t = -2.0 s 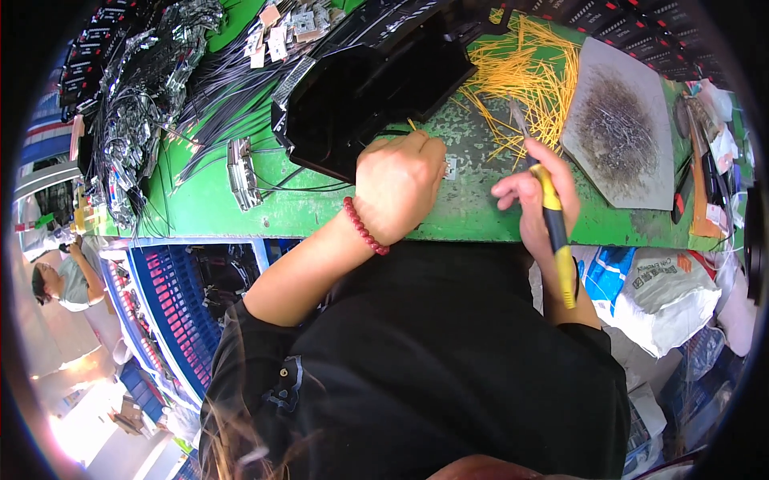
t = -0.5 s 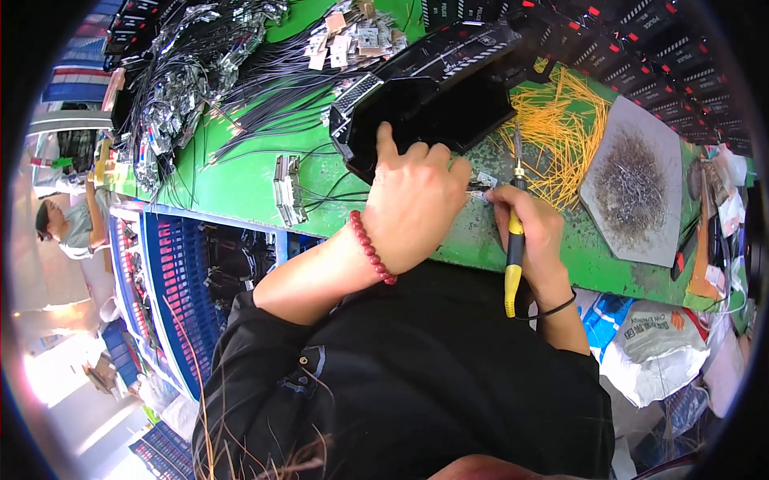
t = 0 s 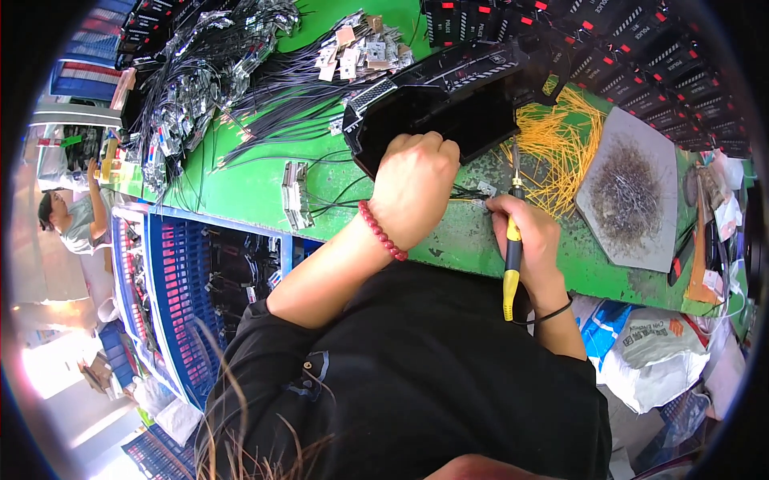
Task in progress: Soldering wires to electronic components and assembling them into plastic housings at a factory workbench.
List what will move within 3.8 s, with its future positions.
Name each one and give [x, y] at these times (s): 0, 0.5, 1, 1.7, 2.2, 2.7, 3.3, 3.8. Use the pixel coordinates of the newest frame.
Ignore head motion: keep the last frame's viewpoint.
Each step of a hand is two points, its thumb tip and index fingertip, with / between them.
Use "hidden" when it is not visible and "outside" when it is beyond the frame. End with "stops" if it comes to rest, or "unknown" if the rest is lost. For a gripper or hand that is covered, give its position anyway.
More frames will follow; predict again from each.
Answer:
yellow and black soldering iron: [514, 230] [514, 232] [514, 231] [524, 244] [549, 242] [557, 235] [541, 237] [568, 263]
left hand: [456, 165]/[446, 158] [456, 154]/[448, 145] [464, 175]/[506, 168] [474, 171]/[493, 152] [487, 213]/[487, 207] [489, 213]/[486, 209] [484, 215]/[482, 209] [478, 208]/[477, 203]
right hand: [501, 214]/[499, 206] [497, 213]/[498, 206] [496, 217]/[498, 205] [480, 228]/[499, 202] [506, 219]/[522, 200] [506, 227]/[537, 194] [505, 213]/[523, 194] [567, 254]/[546, 222]

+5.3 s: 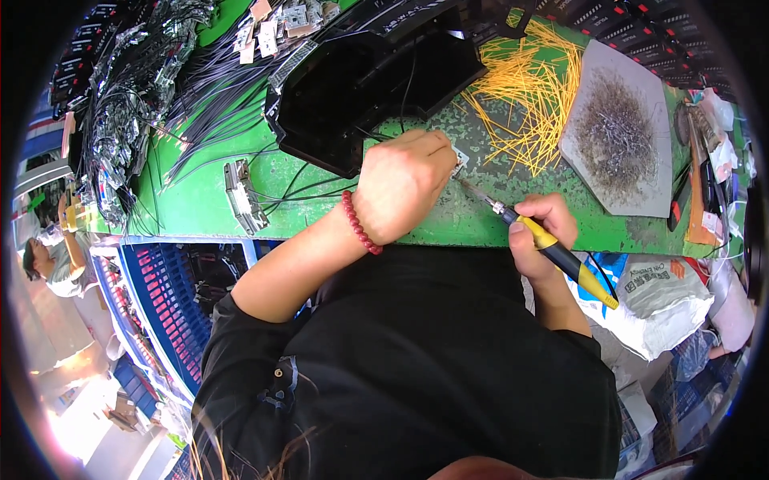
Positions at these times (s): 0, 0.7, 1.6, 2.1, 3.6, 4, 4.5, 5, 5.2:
yellow and black soldering iron: [541, 238] [542, 234] [540, 220] [480, 168] [617, 175] [640, 222] [559, 251] [543, 203] [509, 177]
black plastic housing: [375, 84] [375, 84] [375, 84] [375, 84] [375, 84] [375, 84] [477, 120] [174, 286] [204, 350]
chrome light bar with black wires: [244, 197] [244, 197] [244, 197] [244, 197] hidden outside [460, 16] [183, 301] [169, 333]
small circuit board with several wires: [458, 161] [458, 161] [458, 161] hidden [582, 140] [627, 170] hidden hidden hidden
right hand: [512, 221]/[521, 210] [510, 216]/[521, 208] [514, 210]/[528, 174] [470, 164]/[453, 147] [574, 136]/[605, 100] [626, 173]/[660, 176] [523, 224]/[523, 226] [507, 169]/[517, 145] [457, 146]/[462, 120]

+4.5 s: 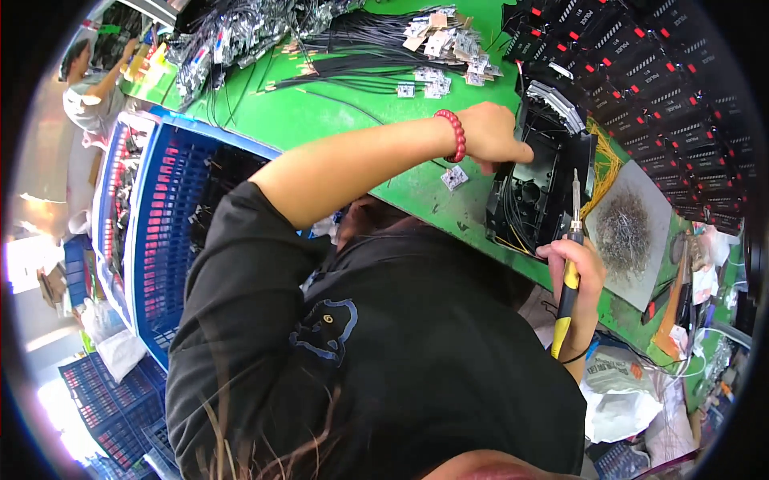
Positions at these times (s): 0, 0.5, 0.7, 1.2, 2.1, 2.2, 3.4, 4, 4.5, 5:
yellow and black soldering iron: [571, 274] [566, 241] [548, 218] [531, 206] [530, 202] [529, 203] [536, 211] [541, 226] [505, 222] [521, 218]
black plastic housing: [541, 174] [220, 174] [181, 264] [212, 353] [252, 294] [253, 295] [252, 294] [248, 249] hidden hidden
chrome light bar with black wires: [556, 106] [201, 202] [155, 231] [187, 335] [238, 280] [239, 282] [236, 281] [255, 241] hidden hidden
small circuit board with black wire: [454, 178] [454, 178] [454, 178] [454, 178] [454, 178] [454, 178] [454, 178] [454, 178] [454, 178] [474, 204]
left hand: [532, 159]/[488, 161] [162, 167]/[162, 159] [164, 278]/[164, 284] [205, 367]/[203, 371] [229, 299]/[237, 315] [224, 296]/[235, 309] [219, 290]/[218, 294] [220, 263]/[216, 263] [381, 168]/[391, 156] [462, 205]/[466, 191]
right hand: [550, 250]/[553, 245] [550, 210]/[562, 197] [523, 184]/[531, 170] [499, 164]/[511, 150] [508, 165]/[516, 152] [509, 166]/[517, 153] [519, 168]/[524, 153] [523, 176]/[531, 162] [485, 189]/[495, 174] [480, 206]/[500, 185]

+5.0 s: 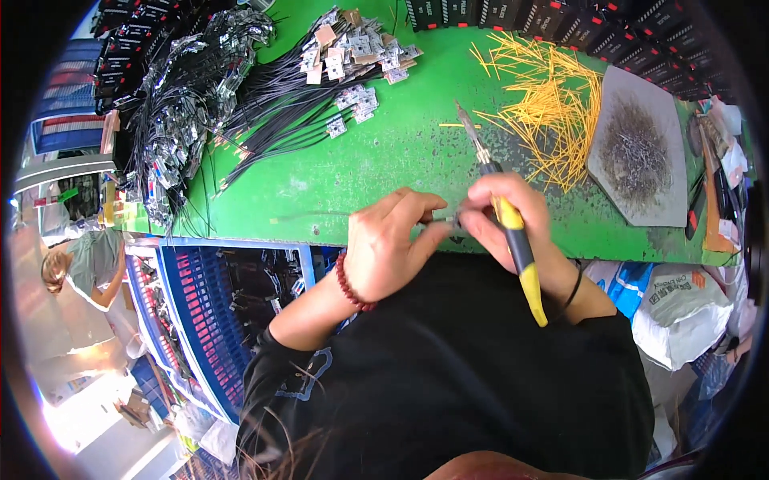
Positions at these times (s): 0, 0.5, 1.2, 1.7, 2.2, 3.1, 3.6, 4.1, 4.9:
yellow and black soldering iron: [508, 218] [483, 199] [597, 223] [555, 180] [556, 178] [660, 236] [674, 238] [557, 201] [551, 204]
small circuit board with black wire: [454, 221] [457, 196] [468, 155] stops
short yellow wire: [458, 126] [458, 126] [465, 130] [497, 171] [495, 174] [460, 167] [439, 176] [459, 170] [461, 167]
left hand: [441, 229]/[437, 216] [384, 205]/[384, 198] [454, 127]/[452, 123] [488, 167]/[483, 172] [491, 182]/[490, 171] [453, 169]/[456, 166] [434, 178]/[434, 174] [452, 171]/[450, 167] [453, 166]/[449, 166]
right hand: [459, 223]/[468, 196] [453, 201]/[448, 184] [564, 203]/[574, 182] [503, 172]/[524, 131] [505, 169]/[528, 130] [654, 211]/[657, 201] [664, 209]/[665, 202] [541, 195]/[548, 182] [527, 202]/[538, 182]

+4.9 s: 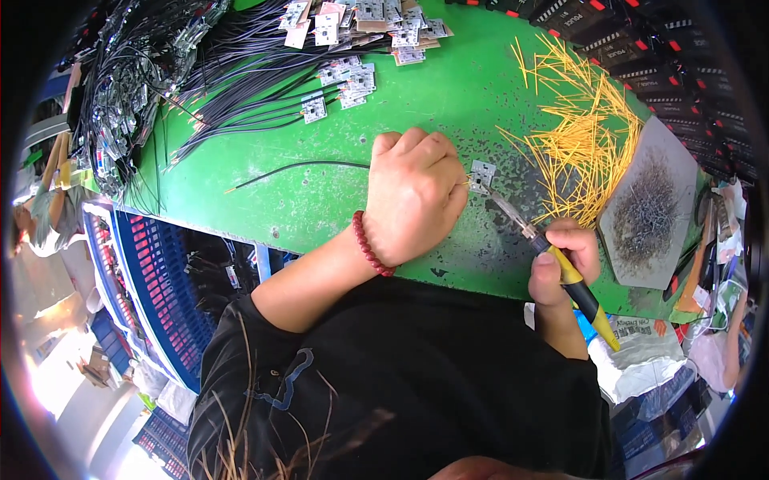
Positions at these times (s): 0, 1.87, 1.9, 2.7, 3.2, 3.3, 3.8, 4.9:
yellow and black soldering iron: [556, 264] [553, 264] [552, 264] [558, 241] [552, 228] [547, 218] [545, 223] [552, 217]
short yellow wire: [464, 184] [468, 190] [467, 190] [456, 196] [447, 201] stops
left hand: [455, 182]/[452, 184] [459, 183]/[454, 190] [459, 183]/[454, 190] [475, 196]/[469, 193] [170, 155]/[163, 160] [126, 169]/[127, 171] [124, 50]/[99, 44] [94, 114]/[99, 96]
right hand: [533, 255]/[548, 231] [526, 249]/[541, 231] [525, 248]/[540, 231] [529, 209]/[536, 178] [528, 183]/[534, 153] [525, 183]/[529, 154] [526, 180]/[526, 158] [529, 174]/[531, 156]

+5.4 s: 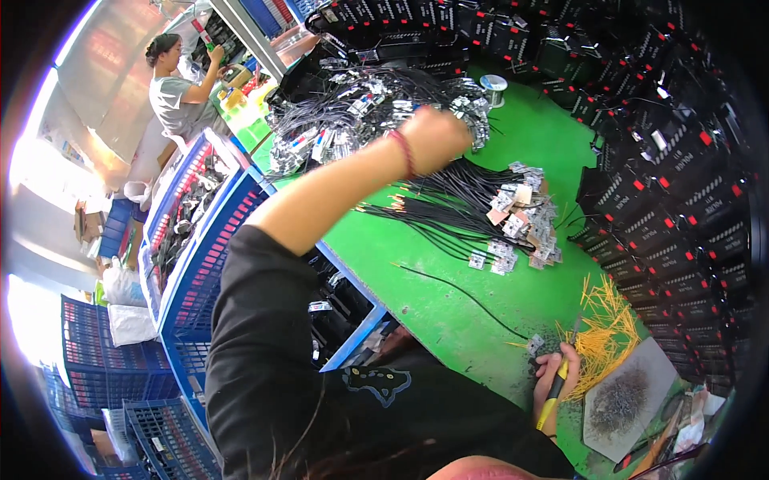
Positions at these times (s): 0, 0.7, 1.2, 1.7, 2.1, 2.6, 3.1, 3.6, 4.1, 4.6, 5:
yellow and black soldering iron: [559, 378] [564, 388] [616, 358] [569, 340] [553, 361] [532, 375] [548, 381] [555, 393] [554, 398] [552, 396] [594, 453]
chrome light bar with black wires: hidden [446, 69] [590, 274] [574, 250] [454, 221] [424, 262] stops
left hand: [446, 144]/[453, 135] [439, 91]/[438, 75] [571, 282]/[579, 267] [562, 256]/[562, 252] [449, 220]/[445, 214] [490, 324]/[507, 307] [521, 358]/[526, 354] [529, 364]/[530, 361] [523, 365]/[526, 363] [524, 363]/[526, 359] [523, 345]/[528, 345]
right hand: [556, 354]/[561, 344] [562, 363]/[566, 355] [597, 308]/[639, 298] [545, 308]/[564, 311] [548, 348]/[550, 336] [522, 356]/[525, 349] [541, 356]/[553, 346] [539, 368]/[562, 362] [537, 374]/[560, 367] [542, 370]/[557, 365] [601, 447]/[608, 425]

